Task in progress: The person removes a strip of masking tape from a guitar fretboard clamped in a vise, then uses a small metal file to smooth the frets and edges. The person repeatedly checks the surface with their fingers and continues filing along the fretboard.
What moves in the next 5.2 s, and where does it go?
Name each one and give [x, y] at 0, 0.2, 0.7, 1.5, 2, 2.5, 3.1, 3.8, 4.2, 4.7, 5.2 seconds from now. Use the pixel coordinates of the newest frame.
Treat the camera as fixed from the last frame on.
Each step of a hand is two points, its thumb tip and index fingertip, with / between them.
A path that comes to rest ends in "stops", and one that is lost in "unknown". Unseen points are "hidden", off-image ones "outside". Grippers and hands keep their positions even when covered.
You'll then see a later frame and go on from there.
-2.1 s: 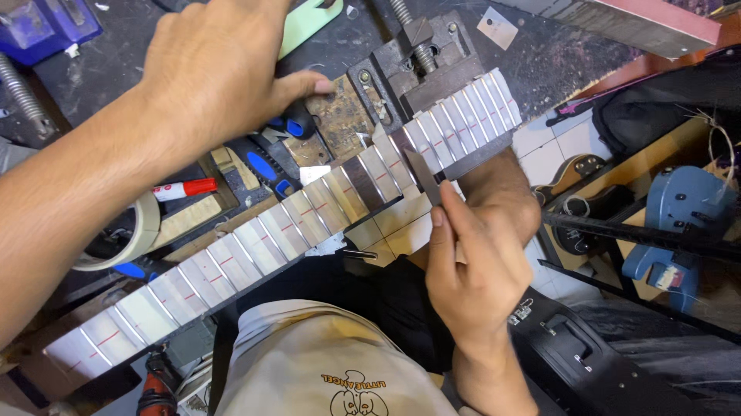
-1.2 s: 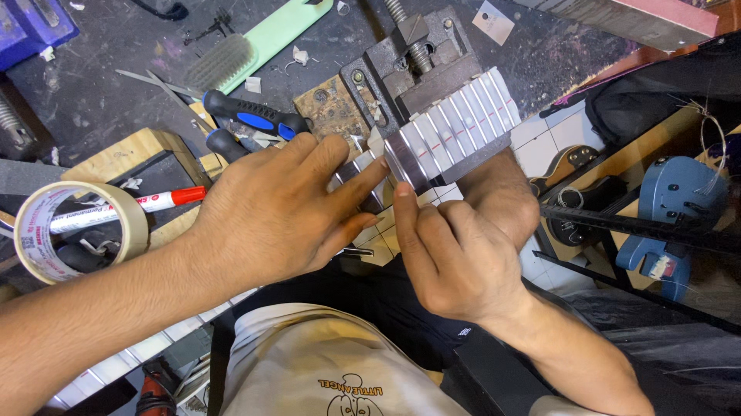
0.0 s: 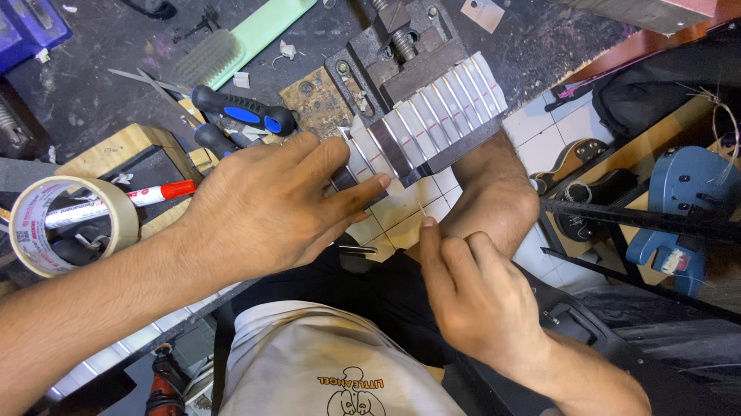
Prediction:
small flat metal blade: [420, 207] [436, 216] [442, 211] [435, 211] [436, 209] [432, 208] [419, 204] [397, 177] [378, 155] [366, 155] [366, 154]
left hand: [362, 206]/[379, 181] [380, 201]/[381, 177] [382, 185]/[373, 189] [388, 164]/[374, 156] [400, 169]/[384, 163] [369, 116]/[347, 120] [328, 70]/[318, 80] [262, 81]/[287, 88] [355, 132]/[341, 139] [350, 122]/[346, 138] [339, 121]/[346, 141]
right hand: [444, 254]/[427, 218] [449, 258]/[445, 223] [474, 239]/[460, 221] [469, 230]/[457, 216] [472, 231]/[460, 215] [468, 228]/[456, 212] [457, 227]/[441, 212] [440, 209]/[418, 186] [414, 197]/[400, 170] [384, 196]/[374, 171] [380, 183]/[369, 173]

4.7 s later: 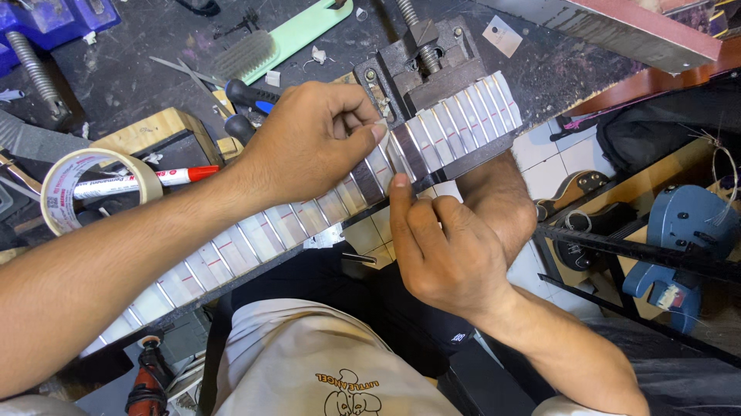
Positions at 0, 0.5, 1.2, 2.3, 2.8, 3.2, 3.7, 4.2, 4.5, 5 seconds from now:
small flat metal blade: [394, 161] [393, 160] [394, 165] [396, 162] [415, 159] [398, 170] [396, 162] [389, 164] [391, 161] [385, 163]
right hand: [407, 200]/[400, 176] [403, 188]/[394, 177] [410, 203]/[400, 177] [412, 197]/[398, 176] [434, 202]/[423, 175] [420, 210]/[403, 187] [407, 203]/[395, 175] [407, 202]/[396, 181] [406, 208]/[393, 178] [399, 202]/[390, 175]

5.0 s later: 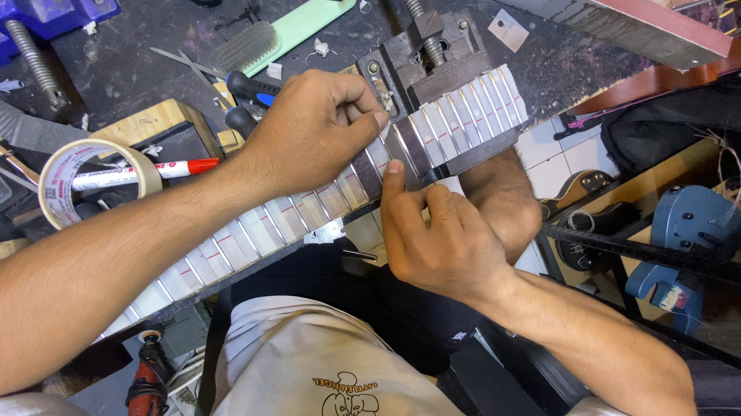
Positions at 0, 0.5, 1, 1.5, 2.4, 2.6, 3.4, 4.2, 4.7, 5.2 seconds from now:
small flat metal blade: [389, 153] [383, 151] [401, 160] [426, 214] [455, 237] [440, 268] [376, 318] [393, 196] stops
left hand: [377, 118]/[377, 137] [375, 120]/[373, 138] [378, 120]/[376, 138] [400, 145]/[389, 131] [411, 229]/[374, 126] [419, 279]/[414, 195] [335, 328]/[305, 332] [339, 254]/[308, 266] [346, 168]/[353, 155] [408, 180]/[432, 150]
right hand: [403, 192]/[394, 165] [395, 189]/[389, 161] [424, 206]/[407, 177] [421, 258]/[422, 228] [468, 265]/[472, 247] [455, 286]/[461, 269] [396, 334]/[397, 319] [402, 198]/[406, 181] [414, 206]/[415, 182] [432, 233]/[434, 175]

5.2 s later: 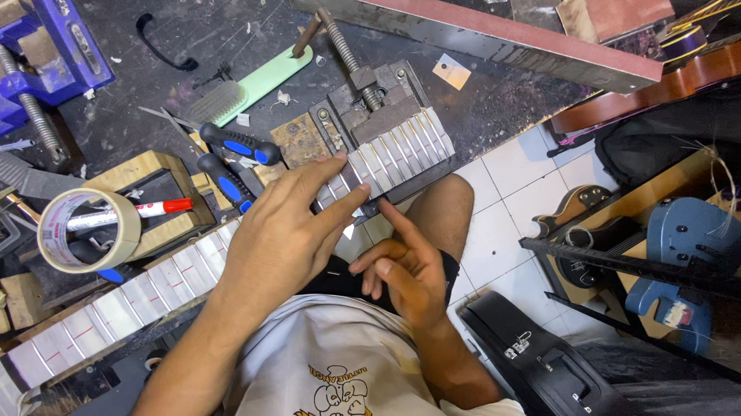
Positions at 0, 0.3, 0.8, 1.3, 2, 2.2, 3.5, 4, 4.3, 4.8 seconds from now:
left hand: [347, 214]/[363, 188] [353, 215]/[357, 188] [354, 214]/[351, 195] [354, 209]/[352, 192] [353, 204]/[357, 190] [354, 203]/[357, 190] [404, 192]/[440, 154] [414, 190]/[440, 158] [406, 186]/[436, 163] [407, 192]/[439, 165]
right hand: [381, 259]/[384, 206] [373, 277]/[384, 203] [370, 281]/[380, 201] [377, 286]/[377, 204] [395, 290]/[385, 209] [399, 289]/[384, 209] [457, 254]/[442, 173] [456, 261]/[441, 171] [448, 258]/[443, 177] [452, 251]/[443, 168]

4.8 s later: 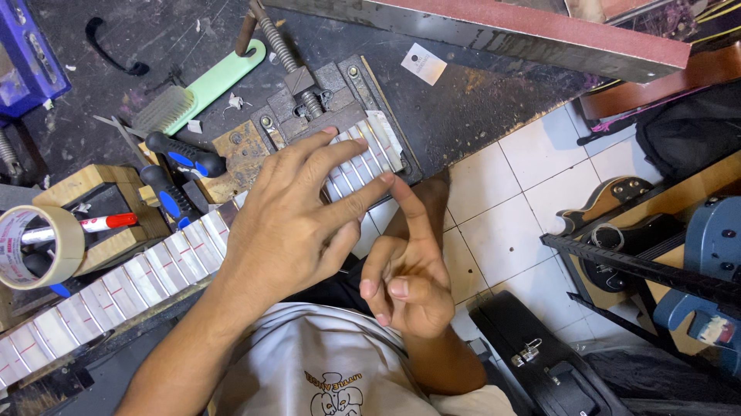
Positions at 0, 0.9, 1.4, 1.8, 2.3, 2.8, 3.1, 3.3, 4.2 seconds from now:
strip of masking tape: [379, 144] [322, 215] [283, 226] [276, 196] [291, 194] [295, 216] [290, 218] [288, 218] [311, 228]
left hand: [347, 212]/[382, 182] [333, 246]/[328, 237] [283, 214]/[272, 186] [276, 200]/[288, 184] [279, 198]/[286, 177] [293, 203]/[289, 199] [288, 204]/[278, 197] [288, 209]/[282, 210] [299, 208]/[306, 211]
right hand: [394, 281]/[399, 181] [355, 318]/[337, 236] [392, 287]/[390, 205] [393, 290]/[389, 199] [377, 290]/[374, 199] [368, 306]/[367, 201] [328, 332]/[332, 216] [358, 299]/[374, 206] [335, 321]/[325, 233]

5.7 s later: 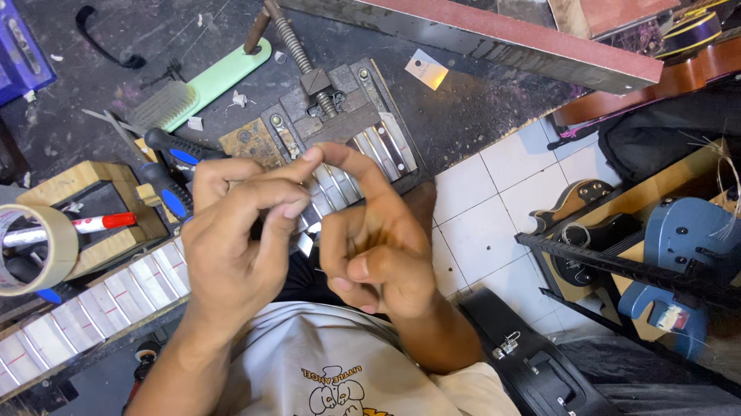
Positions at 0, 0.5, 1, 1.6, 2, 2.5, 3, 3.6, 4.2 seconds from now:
strip of masking tape: hidden hidden [315, 257] [296, 234] [286, 235] [285, 219] [288, 218] [285, 207] hidden
strip of masking tape: hidden [258, 174] [306, 254] [296, 212] [285, 234] [285, 218] [288, 217] [286, 207] hidden
strip of masking tape: [402, 141] [402, 141] [402, 141] [402, 141] [402, 141] [402, 141] [402, 145] [398, 140] [401, 10]
left hand: [297, 188]/[307, 195] [222, 214]/[229, 214] [301, 248]/[312, 250] [310, 236]/[293, 204] [282, 220]/[276, 225] [275, 198]/[268, 196] [280, 199]/[278, 200] [281, 201]/[279, 202] [271, 214]/[270, 205]
right hand: [348, 260]/[324, 149] [323, 295]/[284, 191] [351, 332]/[318, 251] [399, 277]/[401, 198] [408, 267]/[413, 189] [410, 175]/[408, 166] [419, 178]/[421, 181] [422, 160]/[416, 156] [435, 20]/[425, 28]

